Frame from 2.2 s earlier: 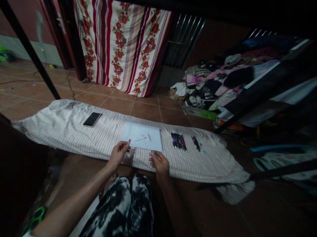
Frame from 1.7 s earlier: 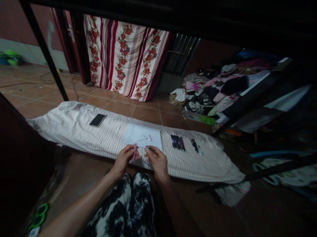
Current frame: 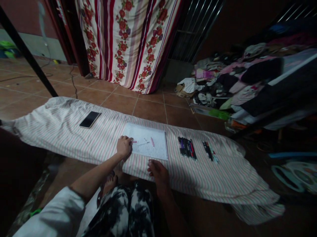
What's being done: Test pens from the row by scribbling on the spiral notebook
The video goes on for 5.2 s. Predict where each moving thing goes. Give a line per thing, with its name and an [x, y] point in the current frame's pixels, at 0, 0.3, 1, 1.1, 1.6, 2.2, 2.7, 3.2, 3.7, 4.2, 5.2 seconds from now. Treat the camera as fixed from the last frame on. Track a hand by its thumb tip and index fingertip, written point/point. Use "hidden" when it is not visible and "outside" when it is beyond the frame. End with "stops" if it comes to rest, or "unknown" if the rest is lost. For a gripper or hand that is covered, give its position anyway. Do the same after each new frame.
white pen ink refill: [143, 144] [143, 144] [143, 144] [143, 144] [143, 144] [143, 144] [142, 148] [142, 153] [148, 147] [153, 159] [155, 186]
left hand: [132, 143]/[134, 140] [131, 145]/[133, 140] [136, 162]/[138, 155] [136, 162]/[139, 155] [138, 159]/[144, 153] [127, 151]/[130, 147] [124, 149]/[127, 145] [124, 149]/[127, 145] [128, 158]/[132, 153] [128, 172]/[132, 168] [135, 199]/[141, 193]
right hand: [149, 162]/[149, 161] [147, 161]/[147, 160] [138, 158]/[139, 157] [138, 158]/[139, 157] [140, 156]/[140, 157] [144, 142]/[144, 147] unknown

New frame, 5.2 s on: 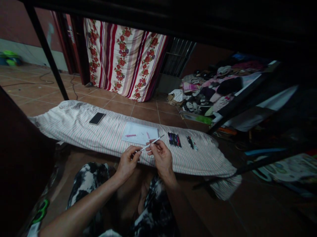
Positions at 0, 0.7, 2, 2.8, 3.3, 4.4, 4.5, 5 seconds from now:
white pen ink refill: [152, 144] [151, 143] [152, 143] [152, 139] [150, 132] stops
left hand: [140, 152]/[143, 150] [140, 151]/[144, 150] [141, 150]/[144, 150] [143, 146]/[144, 146] [144, 138]/[144, 140] [143, 136]/[143, 138] stops
right hand: [151, 144]/[151, 143] [151, 144]/[151, 143] [149, 145]/[150, 145] [148, 142]/[148, 141] [146, 134]/[147, 135] stops

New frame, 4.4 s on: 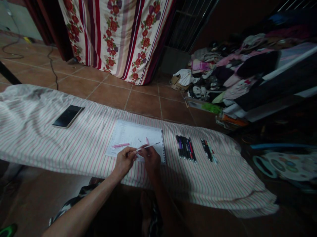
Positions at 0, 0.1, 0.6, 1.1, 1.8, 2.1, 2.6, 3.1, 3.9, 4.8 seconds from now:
pink pen barrel: [121, 145] [121, 145] [121, 145] [121, 145] [121, 145] [121, 145] [121, 145] [121, 145] [121, 145] [128, 145]
white pen ink refill: [148, 146] [147, 147] [150, 146] [151, 145] [151, 146] [151, 146] [151, 148] [151, 147] [150, 147] [154, 145]
left hand: [138, 152]/[138, 153] [138, 151]/[138, 151] [138, 150]/[139, 149] [139, 150]/[140, 147] [140, 150]/[139, 148] [139, 150]/[139, 150] [139, 149]/[140, 149] [139, 149]/[140, 148] [140, 149]/[140, 146] [129, 146]/[129, 145]
right hand: [143, 148]/[142, 149] [143, 148]/[142, 148] [145, 147]/[144, 146] [143, 146]/[143, 146] [143, 146]/[143, 147] [142, 147]/[142, 148] [143, 147]/[142, 148] [142, 147]/[142, 147] [144, 146]/[144, 147] [146, 143]/[147, 144]

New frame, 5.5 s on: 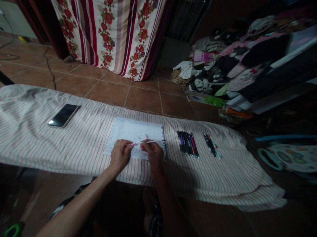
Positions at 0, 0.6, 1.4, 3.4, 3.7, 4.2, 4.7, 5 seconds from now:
pink pen barrel: [131, 145] [133, 146] [134, 147] hidden [127, 143] [124, 143] [124, 142] [128, 141]
white pen ink refill: [152, 142] [151, 141] [151, 142] [139, 140] [132, 136] [129, 136] [129, 134] [131, 134]
right hand: [143, 141]/[143, 142] [142, 143]/[142, 143] [141, 143]/[140, 144] [139, 142]/[140, 137] [147, 139]/[146, 137] [140, 138]/[140, 137] [140, 136]/[139, 136] [146, 133]/[145, 133]

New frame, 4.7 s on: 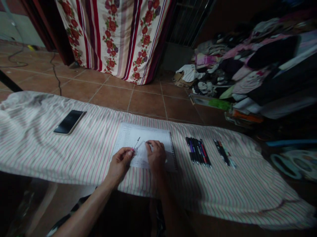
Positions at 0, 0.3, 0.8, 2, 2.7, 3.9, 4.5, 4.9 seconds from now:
pink pen barrel: [132, 151] [136, 151] [141, 153] [149, 161] [147, 160] stops
white pen ink refill: [137, 143] [139, 143] [144, 144] [154, 153] [152, 153] [151, 154] [149, 155] [148, 155]
left hand: [133, 153]/[132, 151] [138, 153]/[136, 151] [143, 156]/[141, 149] [152, 162]/[151, 160] [149, 160]/[148, 159] stops
right hand: [147, 143]/[146, 144] [154, 141]/[153, 141] [167, 145]/[164, 140] [165, 147]/[164, 146] [159, 148]/[159, 146] [156, 148]/[155, 146] [153, 149]/[152, 147] [152, 149]/[151, 147]

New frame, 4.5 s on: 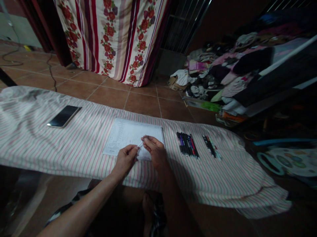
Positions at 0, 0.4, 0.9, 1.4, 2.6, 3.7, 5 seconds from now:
pink pen barrel: [137, 149] [136, 148] [137, 147] [135, 146] [135, 146] [131, 143] [138, 148]
white pen ink refill: [141, 144] [140, 144] [140, 143] [139, 142] [139, 142] [134, 137] [143, 141]
short pink pen tip section: hidden hidden hidden hidden hidden [147, 138] [151, 133]
left hand: [139, 148]/[140, 150] [139, 147]/[140, 149] [139, 148]/[139, 147] [138, 146]/[138, 146] [138, 146]/[138, 146] [133, 144]/[133, 143] [139, 148]/[139, 148]
right hand: [145, 138]/[144, 137] [144, 138]/[143, 137] [143, 138]/[142, 137] [142, 138]/[142, 136] [142, 138]/[141, 137] [147, 141]/[146, 138] [152, 132]/[153, 130]

